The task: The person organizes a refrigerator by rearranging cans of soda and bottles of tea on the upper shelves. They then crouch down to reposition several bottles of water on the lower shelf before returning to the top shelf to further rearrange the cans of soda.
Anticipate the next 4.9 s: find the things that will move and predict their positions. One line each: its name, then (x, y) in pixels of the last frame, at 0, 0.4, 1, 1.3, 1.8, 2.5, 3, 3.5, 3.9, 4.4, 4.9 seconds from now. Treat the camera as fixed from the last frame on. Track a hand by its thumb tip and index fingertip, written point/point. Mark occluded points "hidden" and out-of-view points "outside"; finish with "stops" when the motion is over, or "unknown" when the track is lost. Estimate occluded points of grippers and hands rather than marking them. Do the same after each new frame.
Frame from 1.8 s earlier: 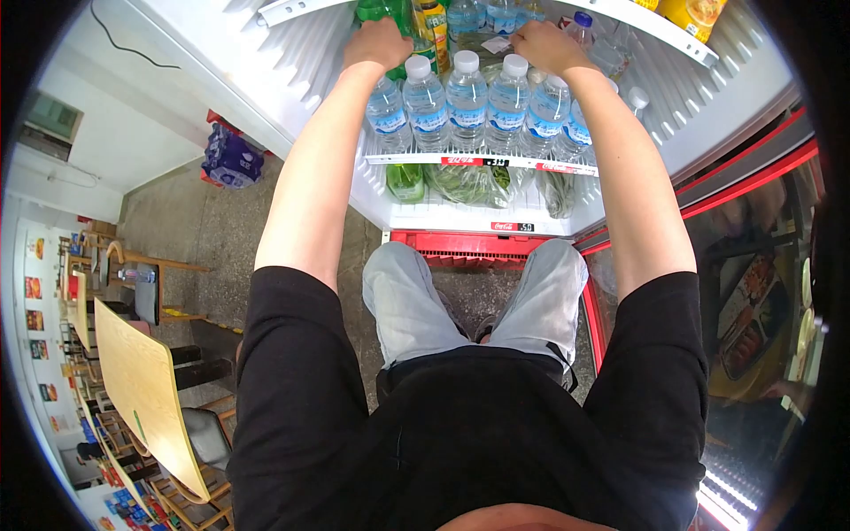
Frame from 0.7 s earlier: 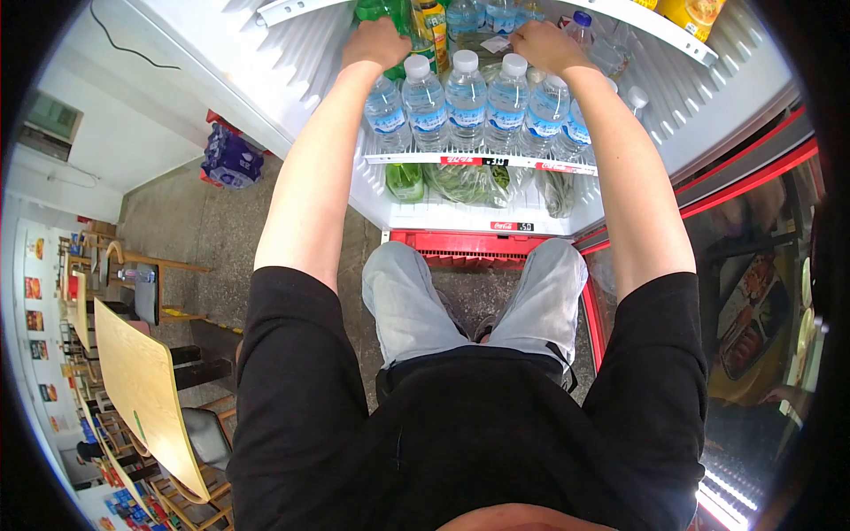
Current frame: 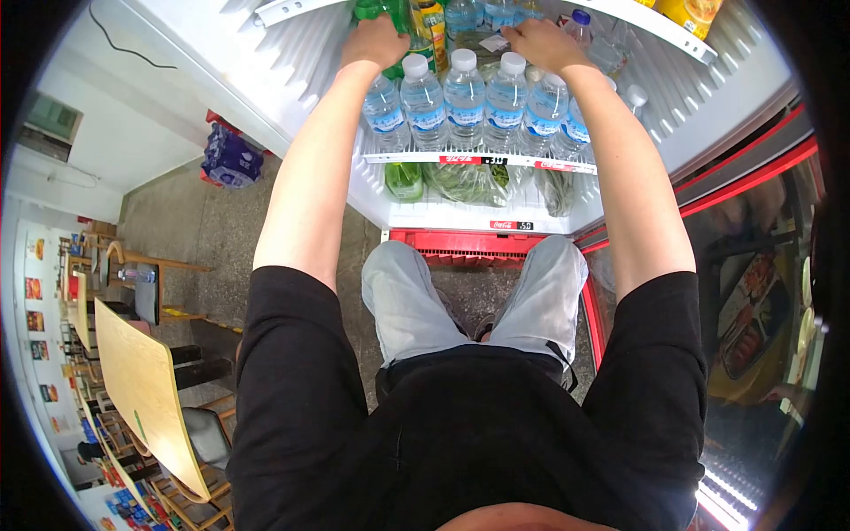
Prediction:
left hand: (402, 37)/(386, 28) (402, 39)/(386, 28) (400, 39)/(384, 28) (401, 39)/(385, 29) (401, 38)/(384, 29) (400, 35)/(383, 31) (403, 37)/(386, 31) (403, 37)/(388, 33) (400, 38)/(396, 47) (399, 54)/(394, 67) (394, 63)/(399, 66)

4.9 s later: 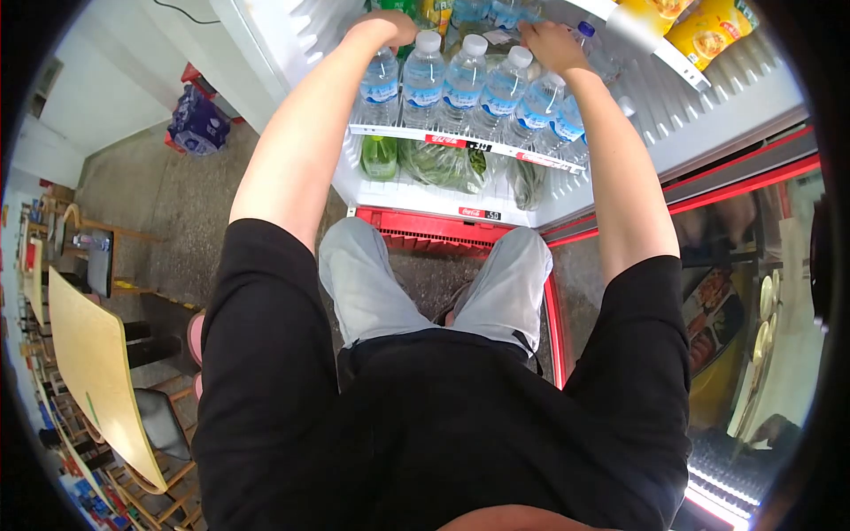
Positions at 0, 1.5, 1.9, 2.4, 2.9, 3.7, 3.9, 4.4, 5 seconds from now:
left hand: (397, 39)/(400, 42) (408, 22)/(397, 47) (416, 26)/(401, 51) outside/(398, 11) outside/(380, 19) outside outside unknown
right hand: (520, 29)/(526, 37) (520, 25)/(526, 35) (528, 28)/(535, 32) (557, 42)/(555, 33) (640, 69)/(635, 65) unknown

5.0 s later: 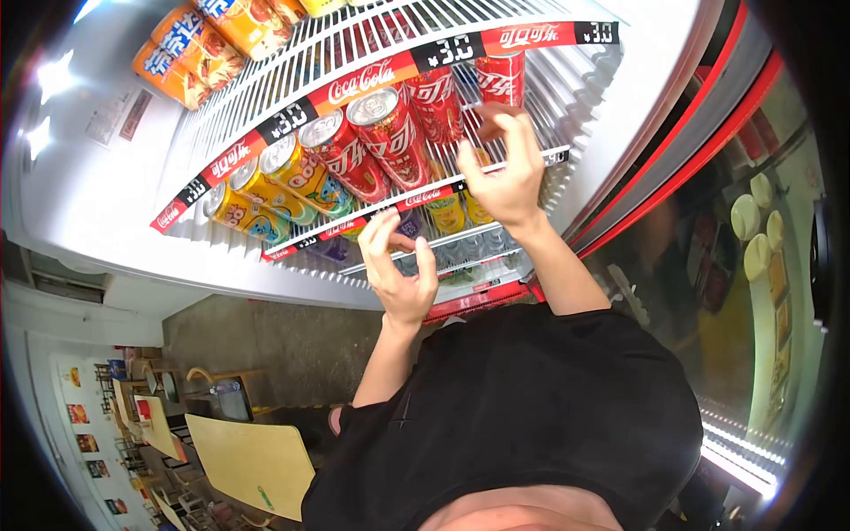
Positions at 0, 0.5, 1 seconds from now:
red Coca-Cola can: (436, 105) (436, 110) (457, 116)
left hand: (420, 239)/(395, 215) (374, 239)/(354, 209) (377, 242)/(354, 213)
right hand: (465, 140)/(490, 105) (425, 122)/(466, 84) (445, 142)/(484, 113)

